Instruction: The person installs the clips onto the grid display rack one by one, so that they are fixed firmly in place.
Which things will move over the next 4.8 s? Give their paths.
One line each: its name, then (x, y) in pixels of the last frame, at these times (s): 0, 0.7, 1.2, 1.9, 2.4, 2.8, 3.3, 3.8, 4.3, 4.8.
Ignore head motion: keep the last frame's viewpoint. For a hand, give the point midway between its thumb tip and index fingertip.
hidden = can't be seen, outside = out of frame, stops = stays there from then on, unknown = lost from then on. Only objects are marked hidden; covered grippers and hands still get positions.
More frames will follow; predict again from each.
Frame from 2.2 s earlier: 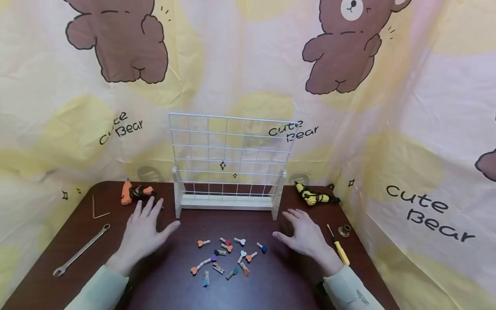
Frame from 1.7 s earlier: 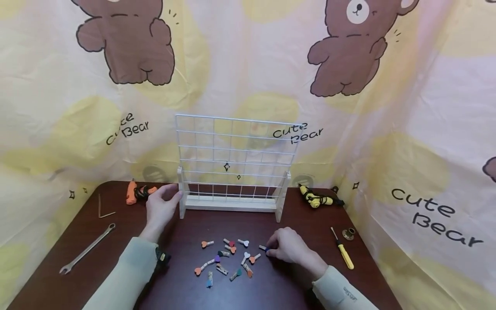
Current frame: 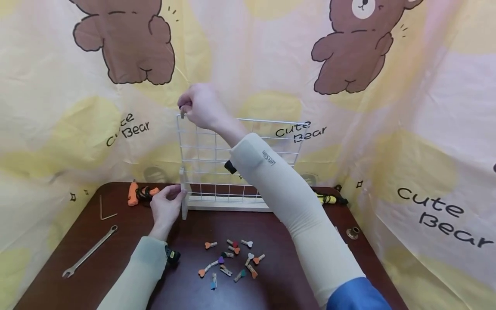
pale blue heart clip: (247, 243) (247, 243) (247, 242) (213, 143) (193, 111) stops
orange heart clip: (259, 259) (259, 259) (259, 259) (259, 259) (259, 259) (259, 259) (259, 259) (257, 255) (234, 153) (201, 114)
right hand: (187, 108) (234, 187) (252, 243) (215, 141) (197, 108) (192, 108) (252, 222) (259, 253) (236, 153) (201, 114)

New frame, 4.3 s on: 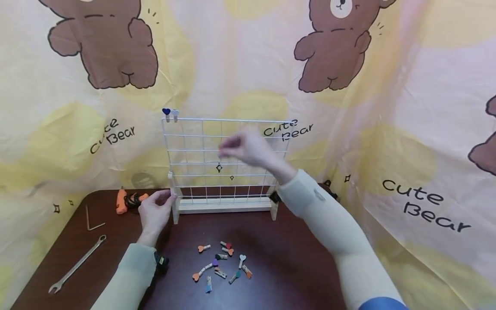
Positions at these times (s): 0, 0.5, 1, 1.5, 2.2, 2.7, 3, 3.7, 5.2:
orange heart clip: (221, 153) (186, 116) stops
red heart clip: (226, 245) (226, 245) (226, 245) (226, 244) (221, 179) (199, 116) stops
orange heart clip: (228, 251) (228, 251) (228, 251) (228, 251) (228, 251) (228, 251) (228, 251) (226, 251) (205, 115)
right hand: (222, 154) (186, 115) (211, 165) (231, 244) (223, 184) (200, 112) (200, 110) (233, 252) (210, 113)

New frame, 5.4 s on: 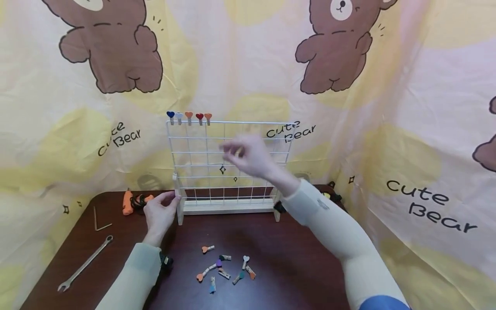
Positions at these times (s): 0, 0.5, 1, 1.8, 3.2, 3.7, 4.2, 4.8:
pale blue heart clip: (246, 261) (245, 260) (241, 261) (226, 121) (218, 118) stops
orange heart clip: (251, 272) (251, 272) (251, 272) (251, 272) (250, 271) (246, 219) (232, 116) (228, 118)
right hand: (223, 153) (246, 258) (247, 260) (229, 121) (258, 273) (250, 219) (235, 117) (228, 151)

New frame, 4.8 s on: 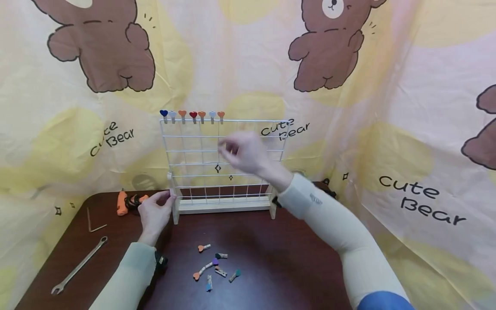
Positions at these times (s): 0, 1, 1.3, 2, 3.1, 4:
dark green heart clip: (222, 256) (223, 231) (233, 158) (231, 116) stops
teal heart clip: (235, 276) (235, 276) (235, 276) (235, 276) (236, 268) (242, 117)
right hand: (222, 149) (224, 232) (232, 159) (236, 109) (243, 267) (245, 114)

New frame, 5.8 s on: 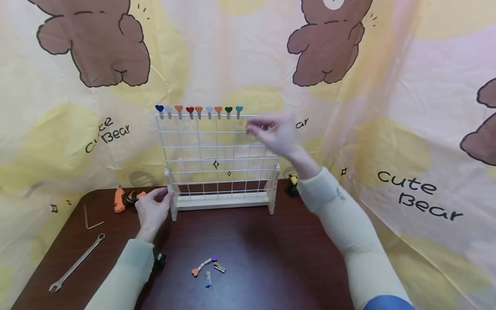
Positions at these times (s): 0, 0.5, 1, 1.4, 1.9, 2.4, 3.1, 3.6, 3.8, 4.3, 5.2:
orange heart clip: (249, 128) (251, 112) stops
purple heart clip: (212, 259) (212, 259) (212, 259) (209, 260) (216, 236) (268, 121) (261, 112) stops
orange heart clip: (220, 268) (220, 268) (220, 268) (220, 268) (220, 268) (220, 268) (220, 268) (220, 268) (217, 267) (221, 251) (266, 150)
right hand: (248, 129) (255, 106) (235, 182) (214, 256) (224, 236) (268, 123) (265, 106) (224, 245) (219, 269) (225, 252) (268, 149)

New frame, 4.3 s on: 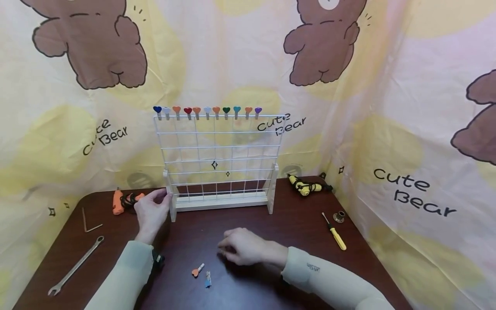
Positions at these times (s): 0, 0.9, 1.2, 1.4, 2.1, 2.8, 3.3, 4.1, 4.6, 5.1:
orange heart clip: (221, 251) (264, 150) (266, 140) (266, 131) (269, 113) stops
orange heart clip: (197, 270) (197, 270) (197, 270) (197, 270) (197, 270) (197, 270) (197, 270) (197, 270) (194, 268) (242, 192)
right hand: (225, 252) (266, 149) (270, 138) (273, 129) (274, 111) (275, 110) (269, 111) (219, 222) (196, 269) (240, 194)

